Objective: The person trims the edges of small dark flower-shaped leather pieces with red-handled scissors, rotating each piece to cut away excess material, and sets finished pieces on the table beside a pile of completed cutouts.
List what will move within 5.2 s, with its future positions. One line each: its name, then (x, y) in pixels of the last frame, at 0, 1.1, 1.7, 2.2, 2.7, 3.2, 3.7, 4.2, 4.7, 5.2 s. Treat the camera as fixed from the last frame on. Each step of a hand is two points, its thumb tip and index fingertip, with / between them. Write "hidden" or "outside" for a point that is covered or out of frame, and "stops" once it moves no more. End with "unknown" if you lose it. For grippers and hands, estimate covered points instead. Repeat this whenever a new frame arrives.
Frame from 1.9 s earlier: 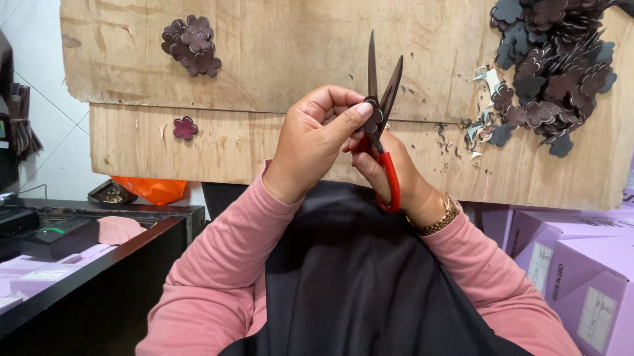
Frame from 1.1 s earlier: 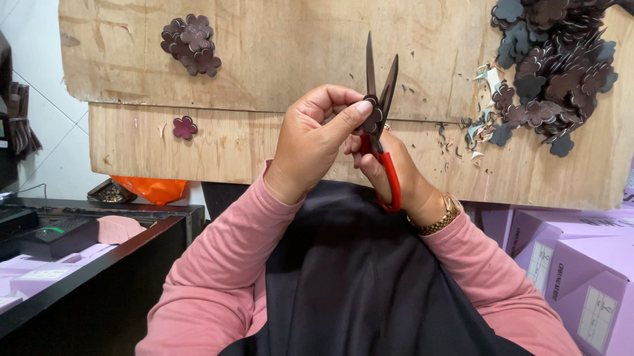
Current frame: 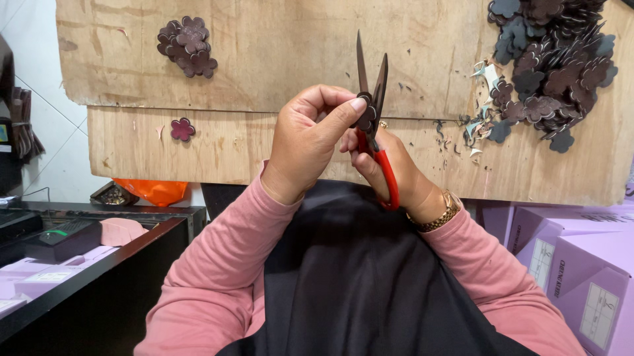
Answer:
red-handled scissors: (372, 138) (365, 127) (365, 125) (362, 125) (356, 123) (353, 122) (352, 120) stops
dark brown leather flower piece: (365, 112) (359, 99) (357, 96) (349, 97) (337, 97) (331, 94) (330, 92) (328, 92) (322, 85) (312, 74)
left hand: (356, 103)/(356, 105) (350, 90)/(350, 91) (349, 88)/(349, 88) (340, 87)/(343, 87) (331, 85)/(334, 86) (328, 81)/(327, 77) (328, 82)/(327, 78) (326, 81)/(325, 77) (323, 80)/(319, 63) (317, 74)/(301, 46)
right hand: (359, 160)/(348, 146) (356, 144)/(342, 138) (355, 139)/(348, 141) (352, 140)/(350, 145) (344, 138)/(348, 146) (344, 142)/(345, 146) (340, 134)/(343, 142) stops

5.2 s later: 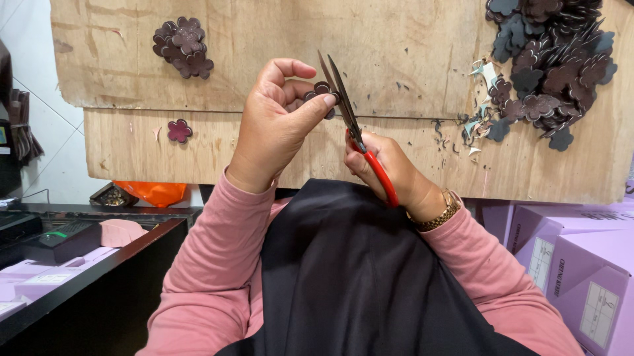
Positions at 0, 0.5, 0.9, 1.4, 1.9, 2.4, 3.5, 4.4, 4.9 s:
red-handled scissors: (357, 136) (349, 132) (346, 129) (347, 128) (344, 126) (347, 125) (347, 122) (318, 80) (307, 70)
dark brown leather flower piece: (323, 98) (315, 94) (312, 89) (310, 82) (309, 85) (310, 77) (297, 71) (251, 15) (223, 1)
left hand: (328, 98)/(313, 71) (319, 94)/(302, 66) (315, 88)/(298, 62) (315, 89)/(298, 59) (315, 90)/(297, 61) (313, 86)/(298, 58) (291, 71)/(286, 63) outside/(251, 1) outside
right hand: (349, 158)/(354, 163) (342, 150)/(343, 157) (339, 147)/(341, 154) (339, 148)/(343, 154) (338, 148)/(344, 155) (340, 147)/(348, 154) (347, 146)/(344, 148) (301, 105)/(301, 109) (294, 94)/(290, 103)

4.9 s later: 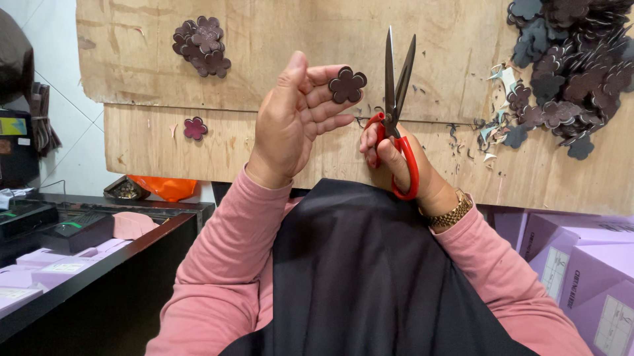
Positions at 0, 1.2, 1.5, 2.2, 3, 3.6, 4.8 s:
red-handled scissors: (390, 125) (389, 139) (389, 139) (391, 144) (391, 145) (389, 149) (387, 151)
dark brown leather flower piece: (347, 85) (377, 116) (379, 117) (383, 124) (384, 125) (382, 129) (377, 128)
left hand: (295, 61)/(341, 72) (376, 111)/(366, 103) (375, 108)/(365, 103) (379, 116)/(368, 114) (381, 116)/(368, 116) (381, 121)/(366, 121) (375, 121)/(364, 117)
right hand: (384, 144)/(370, 144) (377, 162)/(366, 149) (378, 162)/(366, 149) (386, 164)/(368, 155) (385, 167)/(371, 156) (382, 165)/(372, 159) (381, 161)/(375, 165)

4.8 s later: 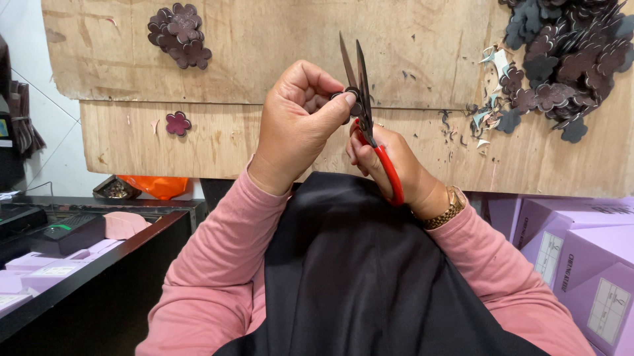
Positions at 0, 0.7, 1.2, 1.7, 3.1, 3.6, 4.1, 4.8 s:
red-handled scissors: (368, 133) (365, 133) (364, 133) (364, 134) (367, 169) (368, 173) (370, 181) (371, 184)
dark brown leather flower piece: (352, 103) (338, 99) (332, 94) (330, 89) (346, 141) (349, 148) (353, 157) (354, 163)
left hand: (349, 94)/(336, 89) (342, 94)/(329, 74) (337, 89)/(323, 66) (334, 92)/(318, 61) (350, 145)/(338, 121) (353, 151)/(341, 129) (356, 161)/(346, 140) (357, 166)/(348, 147)
right hand: (359, 145)/(355, 151) (358, 147)/(358, 157) (357, 149)/(357, 156) (359, 152)/(356, 159) (363, 190)/(359, 179) (363, 188)/(361, 184) (371, 198)/(362, 192) (369, 196)/(366, 196)

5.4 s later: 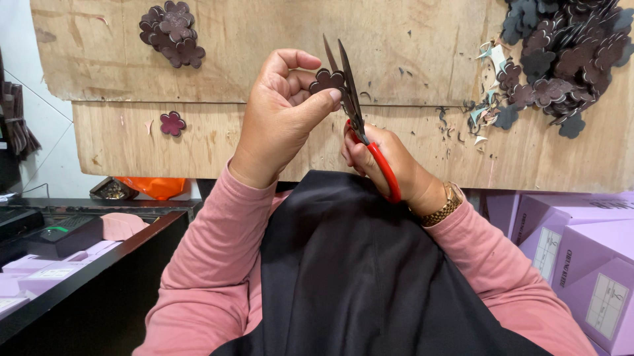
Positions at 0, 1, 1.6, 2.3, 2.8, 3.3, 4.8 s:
red-handled scissors: (360, 130) (361, 138) (359, 138) (358, 139) (357, 140) (357, 146) (427, 104)
dark brown leather flower piece: (328, 84) (332, 97) (328, 94) (331, 90) (330, 94) (333, 104) (305, 55)
left hand: (332, 94)/(317, 63) (334, 102)/(319, 70) (331, 104)/(314, 68) (330, 103)/(304, 59) (329, 107)/(299, 53) (333, 115)/(305, 66) (219, 29)/(304, 33)
right hand: (355, 147)/(352, 155) (356, 157)/(353, 160) (351, 155)/(353, 161) (353, 158)/(353, 161) (354, 163)/(353, 162) (355, 167)/(353, 165) (446, 124)/(390, 127)

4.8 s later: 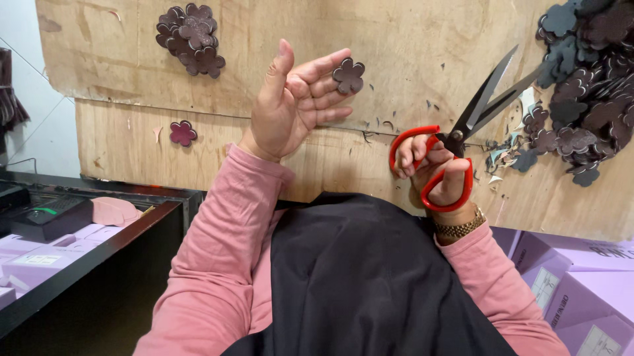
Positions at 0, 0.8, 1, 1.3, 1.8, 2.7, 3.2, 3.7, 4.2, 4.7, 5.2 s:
red-handled scissors: (456, 138) (468, 146) (464, 141) (451, 129) (397, 170) (388, 167) (385, 166) (383, 168) (384, 167) (384, 166) (391, 159)
dark brown leather flower piece: (349, 76) (355, 81) (352, 96) (352, 112) (364, 137) (350, 122) (354, 122) (359, 128) (359, 127) (358, 126) (355, 116)
left hand: (276, 46)/(348, 53) (341, 89)/(349, 59) (348, 90)/(346, 80) (354, 114)/(361, 103) (363, 139)/(367, 88) (347, 122)/(342, 97) (357, 131)/(350, 94) (361, 135)/(347, 91) (362, 134)/(348, 91) (362, 133)/(348, 89) (355, 120)/(350, 77)
right hand: (473, 162)/(416, 151) (478, 168)/(424, 159) (471, 163)/(420, 155) (450, 151)/(408, 145) (390, 208)/(374, 179) (376, 203)/(365, 169) (373, 202)/(365, 175) (371, 203)/(363, 178) (373, 198)/(366, 178) (379, 194)/(373, 184) (389, 193)/(373, 175)

